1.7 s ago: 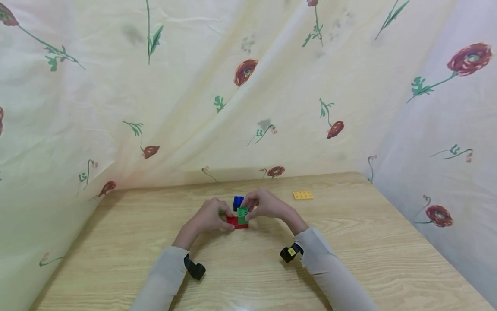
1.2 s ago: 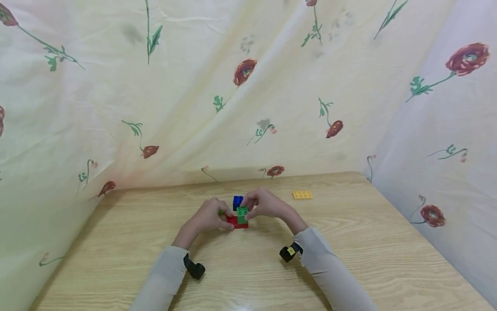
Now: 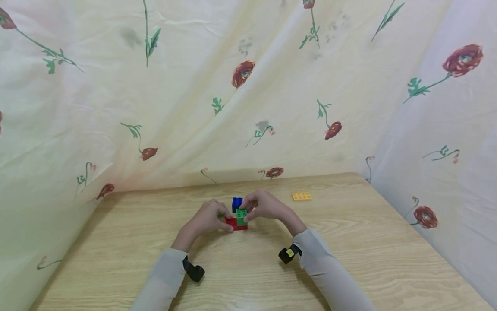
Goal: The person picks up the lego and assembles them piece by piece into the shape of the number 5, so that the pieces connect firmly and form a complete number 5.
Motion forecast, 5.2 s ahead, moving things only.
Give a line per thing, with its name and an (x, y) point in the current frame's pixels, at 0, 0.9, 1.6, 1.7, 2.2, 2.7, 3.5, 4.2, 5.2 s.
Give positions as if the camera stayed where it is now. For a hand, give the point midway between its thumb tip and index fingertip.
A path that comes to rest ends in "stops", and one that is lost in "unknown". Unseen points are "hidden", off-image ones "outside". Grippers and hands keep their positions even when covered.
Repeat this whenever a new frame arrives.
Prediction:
right hand: (250, 216) (250, 214) (251, 214) (251, 214) (250, 214) (251, 214) (250, 215) (255, 208) (308, 187)

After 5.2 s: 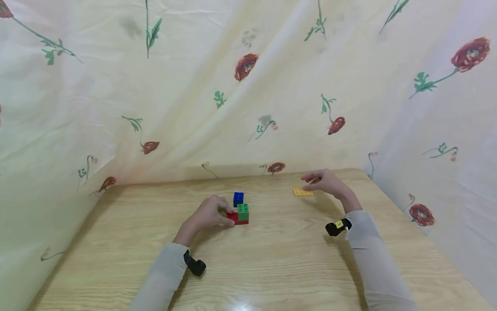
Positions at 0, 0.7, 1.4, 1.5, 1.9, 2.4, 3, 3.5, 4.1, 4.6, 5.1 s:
yellow flat lego plate: (303, 192) (301, 192) (266, 188) (257, 190) (238, 201) (236, 205) stops
right hand: (310, 183) (313, 194) (277, 192) (268, 193) (250, 202) (249, 205) stops

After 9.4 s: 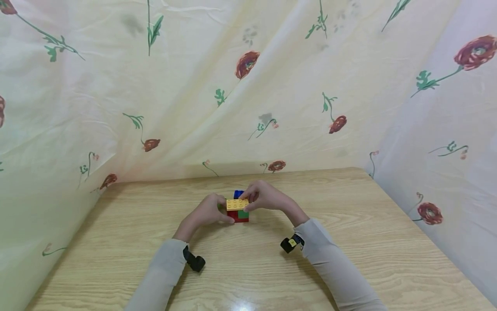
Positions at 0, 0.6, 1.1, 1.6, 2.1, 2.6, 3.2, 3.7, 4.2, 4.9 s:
left hand: (241, 217) (241, 217) (241, 217) (241, 217) (241, 217) (241, 218) (241, 218) (241, 218) (241, 218) (231, 205)

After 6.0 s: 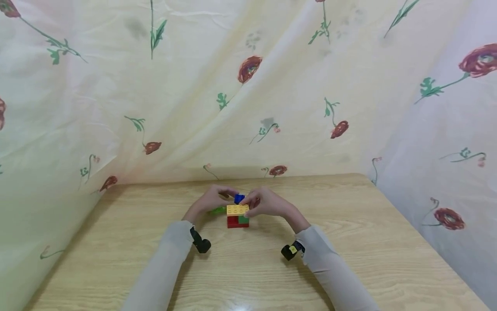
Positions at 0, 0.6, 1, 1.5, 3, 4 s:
blue square lego brick: (239, 199) (232, 195) (226, 192) (228, 196) (232, 202) (232, 203)
left hand: (244, 198) (239, 194) (232, 190) (234, 194) (238, 201) (238, 202)

